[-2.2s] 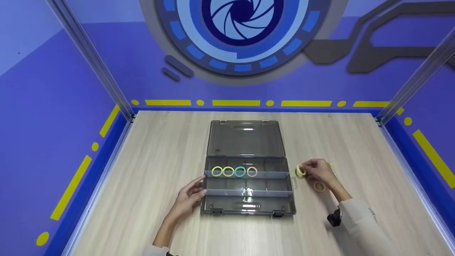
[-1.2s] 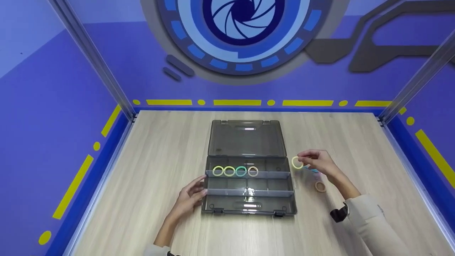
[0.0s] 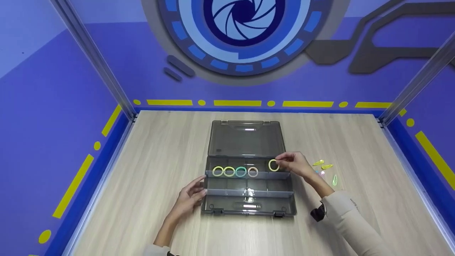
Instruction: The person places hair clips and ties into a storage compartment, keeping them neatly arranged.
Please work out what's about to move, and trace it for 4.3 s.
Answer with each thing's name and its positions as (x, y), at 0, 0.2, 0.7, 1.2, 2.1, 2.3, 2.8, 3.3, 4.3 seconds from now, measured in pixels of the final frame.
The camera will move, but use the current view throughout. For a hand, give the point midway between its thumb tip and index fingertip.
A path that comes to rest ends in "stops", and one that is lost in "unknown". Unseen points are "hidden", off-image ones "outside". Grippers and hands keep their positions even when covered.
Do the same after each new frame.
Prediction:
yellow hair tie: (274, 165) (269, 166) (264, 171) stops
peach hair tie: (320, 187) (320, 187) (320, 187) (320, 187) (320, 187) (320, 187) (320, 187) (321, 187) (315, 176)
right hand: (278, 164) (274, 165) (270, 170) (270, 165) (314, 169) (318, 174) (325, 185) (323, 187) (319, 173)

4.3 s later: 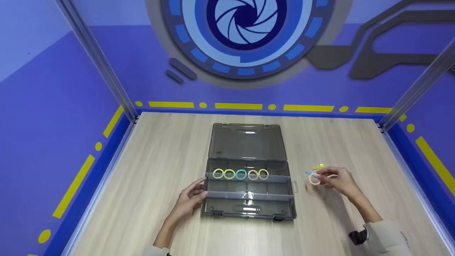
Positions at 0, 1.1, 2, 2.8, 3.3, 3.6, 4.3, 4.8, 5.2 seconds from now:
peach hair tie: (315, 179) (285, 170) (273, 174) stops
blue hair clip: (309, 174) (309, 174) (309, 174) (309, 174) (309, 174) (310, 173) (311, 173) (304, 169) (284, 168)
right hand: (319, 177) (290, 169) (276, 172) (300, 162) (314, 175) (314, 177) (315, 176) (307, 168) (287, 170)

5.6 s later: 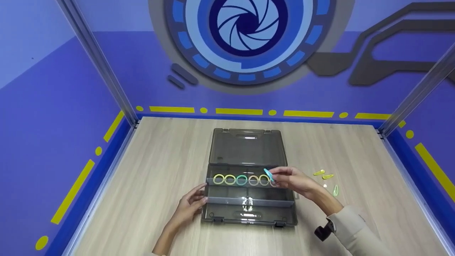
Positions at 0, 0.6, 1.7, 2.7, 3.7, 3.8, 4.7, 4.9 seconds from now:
blue hair clip: (269, 174) (245, 178) (231, 192) (225, 197) (223, 198) stops
right hand: (272, 178) (249, 182) (238, 193) (230, 198) (229, 198) (229, 198) (270, 176) (293, 175)

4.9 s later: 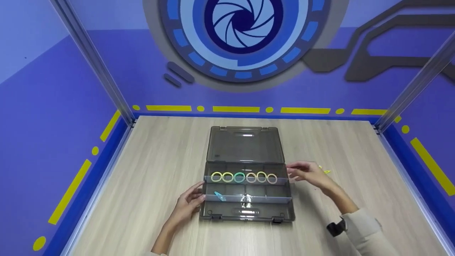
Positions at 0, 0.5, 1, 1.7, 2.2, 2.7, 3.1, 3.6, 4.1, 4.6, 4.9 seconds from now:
pink hair clip: (319, 184) (319, 184) (319, 184) (313, 185) (314, 178) (291, 172) (267, 174) (257, 183) (247, 184) (242, 186) (240, 190)
right hand: (291, 171) (320, 183) (321, 187) (320, 190) (316, 181) (295, 173) (272, 178) (261, 187) (251, 187) (246, 190) (245, 193)

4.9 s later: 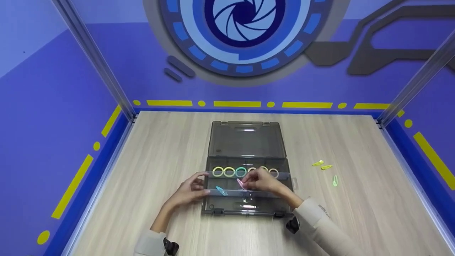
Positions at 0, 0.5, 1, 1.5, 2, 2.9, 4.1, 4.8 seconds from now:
pink hair clip: (241, 184) (234, 187) stops
light green hair clip: (336, 181) (336, 181) (336, 181) (336, 181) (336, 181) (336, 181) (334, 177) (320, 167)
right hand: (246, 187) (239, 189) (239, 190) (244, 177) (289, 151) (339, 177) (337, 180) (322, 171)

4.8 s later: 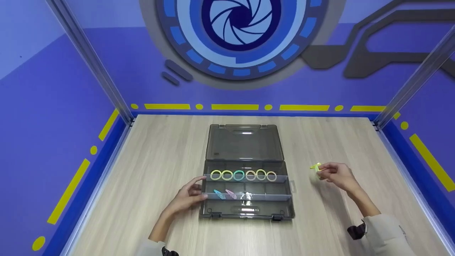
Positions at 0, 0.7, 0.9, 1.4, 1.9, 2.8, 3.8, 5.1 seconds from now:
light green hair clip: (318, 169) (283, 170) (274, 173) (256, 186) (250, 190) stops
right hand: (320, 173) (287, 173) (277, 177) (260, 188) (257, 192) (258, 189) (306, 172) (324, 174)

